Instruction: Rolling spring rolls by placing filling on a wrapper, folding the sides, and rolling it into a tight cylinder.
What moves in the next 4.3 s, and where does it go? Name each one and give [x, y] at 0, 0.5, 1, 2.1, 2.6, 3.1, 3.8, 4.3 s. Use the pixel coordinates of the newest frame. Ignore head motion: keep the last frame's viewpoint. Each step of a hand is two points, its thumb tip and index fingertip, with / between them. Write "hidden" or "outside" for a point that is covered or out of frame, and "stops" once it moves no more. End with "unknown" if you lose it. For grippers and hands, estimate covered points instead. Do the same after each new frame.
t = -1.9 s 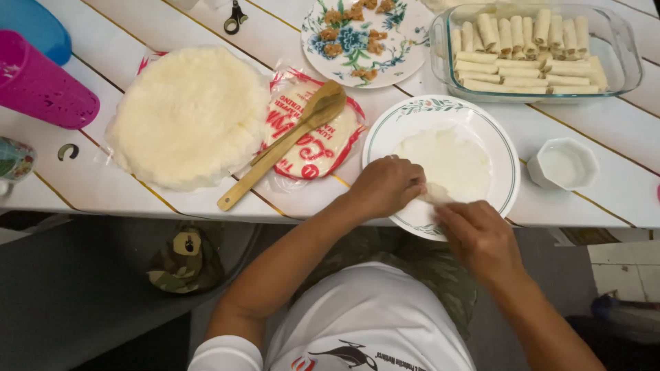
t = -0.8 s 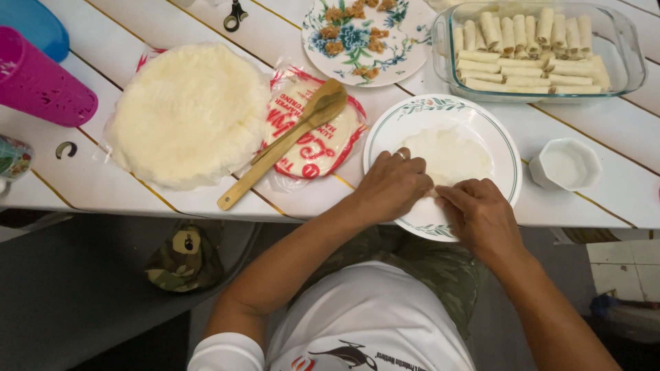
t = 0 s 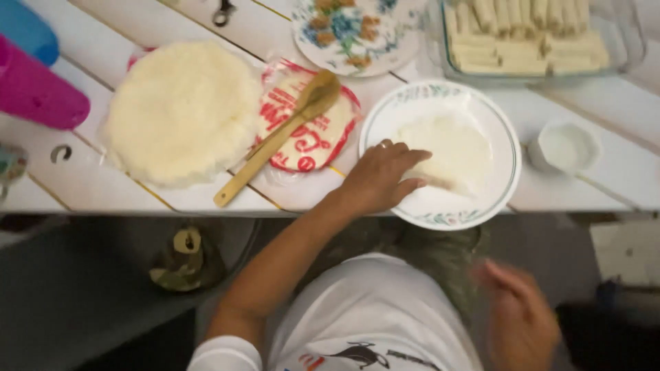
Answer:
spring roll wrapper with filling: [445, 155] [446, 145] [448, 146] [443, 141] [447, 146] [442, 145] stops
left hand: [423, 183]/[427, 154] [419, 174]/[429, 159] [437, 175]/[441, 168] [422, 169]/[420, 170] [437, 178]/[436, 175] [437, 176]/[438, 173] [436, 176]/[430, 176] [435, 175]/[429, 177]
right hand: [501, 290]/[491, 270] [496, 219]/[511, 200] [467, 191]/[475, 172] [447, 179]/[437, 173] [498, 173]/[496, 153] [468, 138]/[486, 118] [457, 165]/[477, 146] [455, 184]/[467, 159]

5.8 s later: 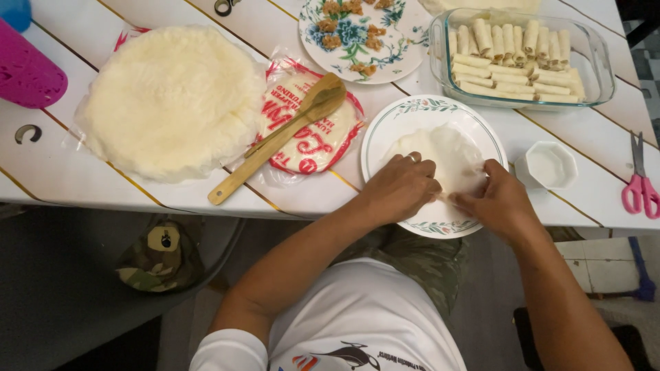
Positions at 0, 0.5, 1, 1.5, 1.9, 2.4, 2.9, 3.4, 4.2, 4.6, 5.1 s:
spring roll wrapper with filling: [443, 165] [444, 165] [442, 163] [441, 162] [435, 160] [434, 159] [433, 158] [437, 158] [435, 157] stops
right hand: [456, 200]/[477, 179] [455, 196]/[474, 173] [449, 197]/[473, 173] [455, 194]/[468, 178] [451, 197]/[466, 178] [447, 190]/[463, 174] [444, 207]/[449, 190] [459, 204]/[448, 185] [446, 175]/[446, 160] [449, 175]/[443, 161] [450, 170]/[444, 148]

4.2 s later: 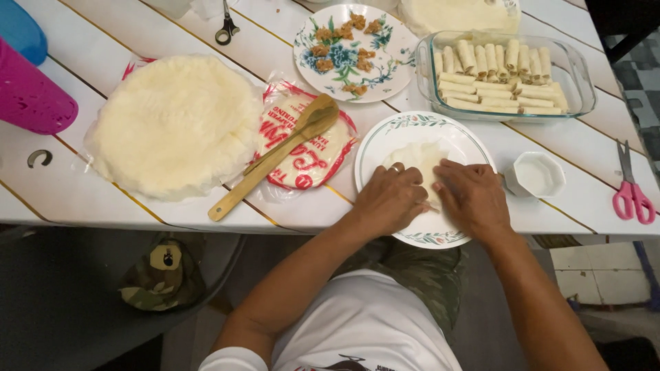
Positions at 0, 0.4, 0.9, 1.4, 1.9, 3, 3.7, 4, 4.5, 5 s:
left hand: [421, 208]/[420, 202] [424, 210]/[424, 200] [421, 208]/[422, 202] [421, 209]/[423, 202] [422, 208]/[423, 202] [425, 208]/[425, 202] [421, 208]/[425, 198] [418, 208]/[423, 198] [409, 213]/[426, 184] [390, 199]/[393, 192]
right hand: [436, 186]/[436, 171] [439, 186]/[433, 173] [439, 181]/[433, 160] [439, 185]/[440, 161] [441, 181]/[442, 157] [427, 211]/[430, 201] [440, 195]/[439, 174] [437, 193]/[432, 179] [426, 211]/[426, 196] [421, 209]/[412, 194]

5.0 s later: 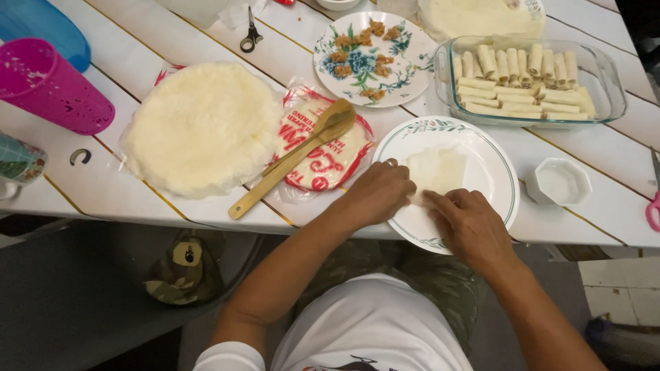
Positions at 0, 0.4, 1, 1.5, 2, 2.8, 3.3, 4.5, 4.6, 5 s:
spring roll wrapper with filling: [434, 176] [433, 175] [435, 175] [437, 176] [442, 177] [448, 174] [441, 176] [444, 181] stops
left hand: [405, 202]/[408, 195] [404, 200]/[403, 198] [403, 197]/[401, 196] [408, 196]/[408, 196] [430, 195]/[425, 190] [436, 209]/[449, 180] [429, 214]/[442, 169] [435, 218]/[440, 198] stops
right hand: [436, 212]/[427, 197] [435, 212]/[427, 199] [437, 213]/[426, 200] [441, 217]/[426, 202] [440, 215]/[431, 203] [451, 204]/[442, 186] [441, 180]/[442, 191] [450, 177]/[451, 164] [446, 174]/[450, 156] [451, 171]/[453, 164]

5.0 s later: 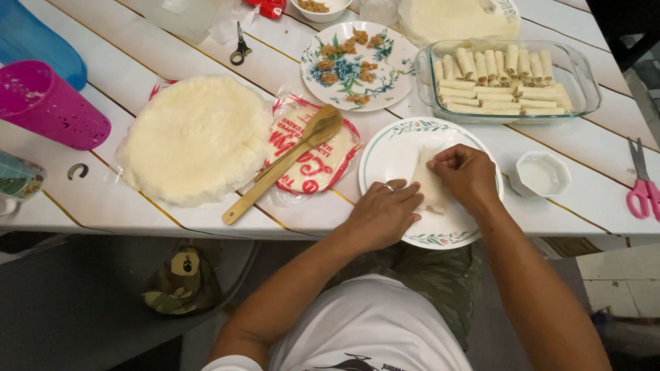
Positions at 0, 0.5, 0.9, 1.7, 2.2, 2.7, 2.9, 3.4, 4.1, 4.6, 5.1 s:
left hand: [420, 216]/[425, 197] [419, 218]/[423, 201] [418, 217]/[423, 200] [418, 218]/[423, 201] [416, 218]/[420, 202] [417, 218]/[420, 201] [416, 218]/[421, 200] [416, 219]/[420, 202] [413, 221]/[417, 200] [413, 204]/[408, 197] [410, 203]/[406, 199]
right hand: [435, 171]/[436, 164] [432, 167]/[434, 159] [423, 160]/[429, 158] [443, 174]/[437, 159] [439, 169]/[449, 146] [432, 177]/[433, 153] [427, 185]/[424, 156] [452, 198]/[463, 170] [457, 249]/[457, 223] [435, 241]/[429, 232] [559, 235]/[573, 230]

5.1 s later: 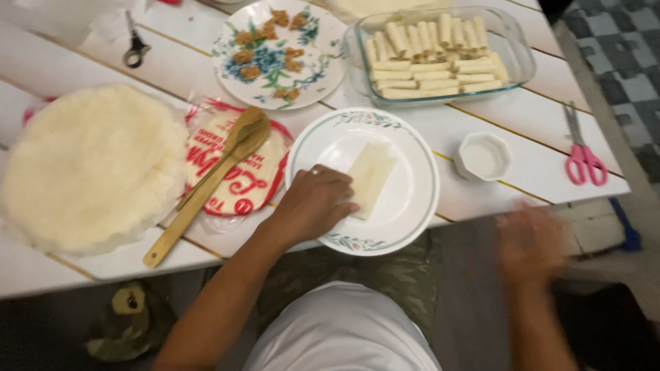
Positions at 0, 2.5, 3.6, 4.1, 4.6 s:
pink-handled scissors: [580, 147] [592, 215] [440, 194] [438, 185] [439, 202]
left hand: [354, 207]/[350, 201] [386, 143]/[392, 142] [389, 144]/[391, 146] [390, 140]/[393, 142] [392, 137]/[394, 140]
right hand: [508, 217]/[521, 210] [590, 219]/[584, 212] [453, 221]/[445, 202] [443, 210]/[439, 196] [449, 232]/[440, 210]

